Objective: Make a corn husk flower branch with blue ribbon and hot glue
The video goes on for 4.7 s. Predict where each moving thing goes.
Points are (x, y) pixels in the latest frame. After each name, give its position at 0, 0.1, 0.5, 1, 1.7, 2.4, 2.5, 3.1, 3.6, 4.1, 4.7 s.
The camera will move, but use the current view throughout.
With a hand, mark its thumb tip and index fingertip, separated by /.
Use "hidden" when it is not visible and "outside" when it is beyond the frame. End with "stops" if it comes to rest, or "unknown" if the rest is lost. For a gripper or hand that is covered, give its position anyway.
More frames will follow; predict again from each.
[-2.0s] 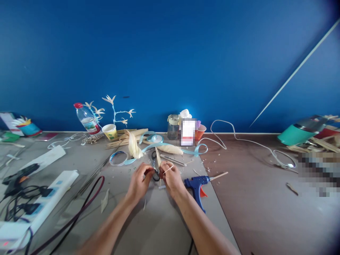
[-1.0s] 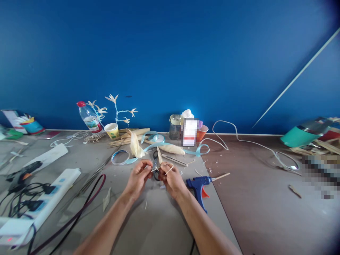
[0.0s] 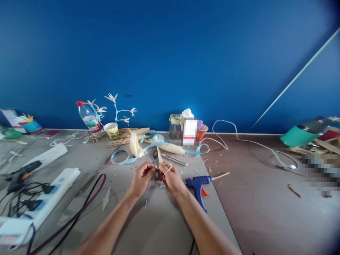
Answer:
black-handled scissors: (157, 167) (157, 167) (157, 167) (157, 167) (157, 167) (154, 167) (155, 168) (157, 156) (159, 161) (169, 165) (160, 172)
small corn husk flower piece: (157, 168) (157, 168) (157, 169) (156, 168) (147, 165) (140, 158) (140, 158) (141, 160) (148, 166) stops
left hand: (156, 168)/(156, 170) (157, 169)/(156, 171) (157, 171)/(156, 175) (154, 173)/(154, 175) (146, 167)/(148, 168) (141, 162)/(143, 163) (140, 162)/(142, 162) (144, 162)/(143, 165) (153, 168)/(151, 172) (148, 170)/(150, 170) (149, 169)/(150, 171)
right hand: (159, 166)/(162, 171) (159, 166)/(161, 171) (159, 166)/(160, 171) (159, 164)/(160, 169) (173, 156)/(175, 151) (158, 175)/(156, 170) (158, 174)/(156, 172) (165, 156)/(170, 161) (157, 162)/(157, 165) (167, 171)/(164, 167) (163, 182)/(159, 179)

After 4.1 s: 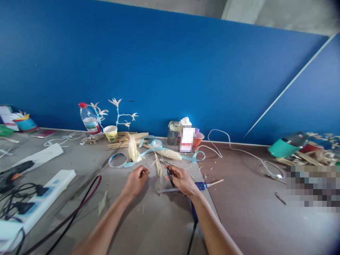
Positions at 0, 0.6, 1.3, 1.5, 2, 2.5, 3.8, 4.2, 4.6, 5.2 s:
black-handled scissors: (168, 170) (160, 177) (160, 179) (160, 179) (166, 175) (169, 170) (166, 171) stops
small corn husk flower piece: (147, 169) (148, 169) (149, 170) (148, 169) (149, 168) (151, 169) (159, 172) stops
left hand: (147, 174)/(149, 174) (148, 173)/(149, 175) (147, 174)/(148, 177) (147, 174)/(148, 177) (148, 174)/(148, 176) (151, 176)/(151, 178) (156, 174)/(156, 173) (157, 175)/(156, 177) stops
right hand: (166, 176)/(163, 171) (162, 187)/(158, 184) (162, 187)/(157, 181) (163, 187)/(157, 181) (165, 180)/(161, 179) (172, 175)/(170, 169) (164, 171)/(162, 176) (159, 176)/(159, 181) stops

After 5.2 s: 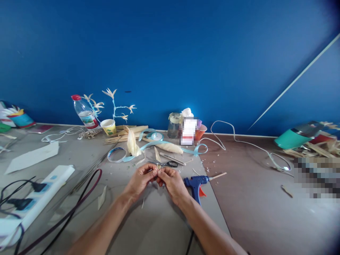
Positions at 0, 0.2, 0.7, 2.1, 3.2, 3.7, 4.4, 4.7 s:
blue hot glue gun: (195, 184) (195, 184) (195, 184) (193, 190) (170, 173) (163, 180) (160, 185) (159, 187)
small corn husk flower piece: (158, 168) (158, 168) (159, 169) (151, 165) stops
left hand: (158, 171)/(157, 172) (157, 169)/(156, 173) (163, 176)/(160, 180) (152, 167)/(152, 170) stops
right hand: (157, 171)/(157, 176) (158, 170)/(158, 176) (160, 173)/(157, 175) (193, 200)/(197, 184) (173, 182)/(170, 176) (171, 189)/(168, 185) (169, 189)/(165, 182) (169, 192)/(164, 182)

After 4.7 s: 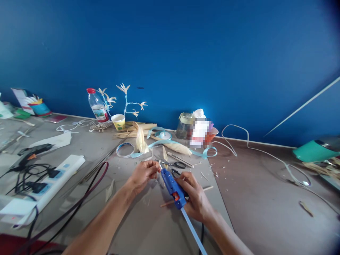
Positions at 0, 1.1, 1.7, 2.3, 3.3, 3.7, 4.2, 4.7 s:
blue hot glue gun: (173, 188) (178, 185) (183, 183) (192, 175) (199, 175) (209, 175) (206, 191) (195, 187)
right hand: (177, 193)/(173, 182) (181, 190)/(177, 180) (184, 187)/(179, 177) (196, 183)/(193, 169) (210, 184)/(202, 172) (219, 186)/(212, 173) (219, 203)/(210, 188) (207, 197)/(199, 183)

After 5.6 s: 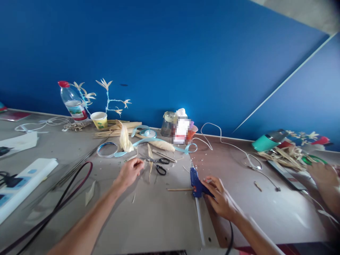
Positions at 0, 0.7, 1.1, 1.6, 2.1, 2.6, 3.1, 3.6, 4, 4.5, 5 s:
blue hot glue gun: (197, 183) (194, 184) (190, 187) (162, 188) (157, 187) (157, 188) (159, 185) (162, 184) (159, 186) (158, 188) (170, 187)
right hand: (210, 193)/(200, 181) (207, 194)/(197, 183) (202, 196)/(195, 183) (174, 194)/(165, 183) (169, 193)/(161, 182) (168, 193)/(161, 182) (169, 192)/(162, 179) (173, 190)/(165, 178) (171, 192)/(162, 181) (170, 193)/(161, 183) (182, 191)/(173, 181)

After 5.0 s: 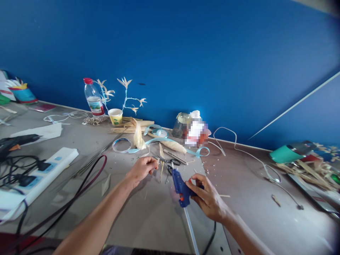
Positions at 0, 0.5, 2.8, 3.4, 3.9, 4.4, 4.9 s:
blue hot glue gun: (181, 188) (208, 193) (217, 194) stops
right hand: (195, 194)/(186, 183) (220, 207)/(213, 194) unknown

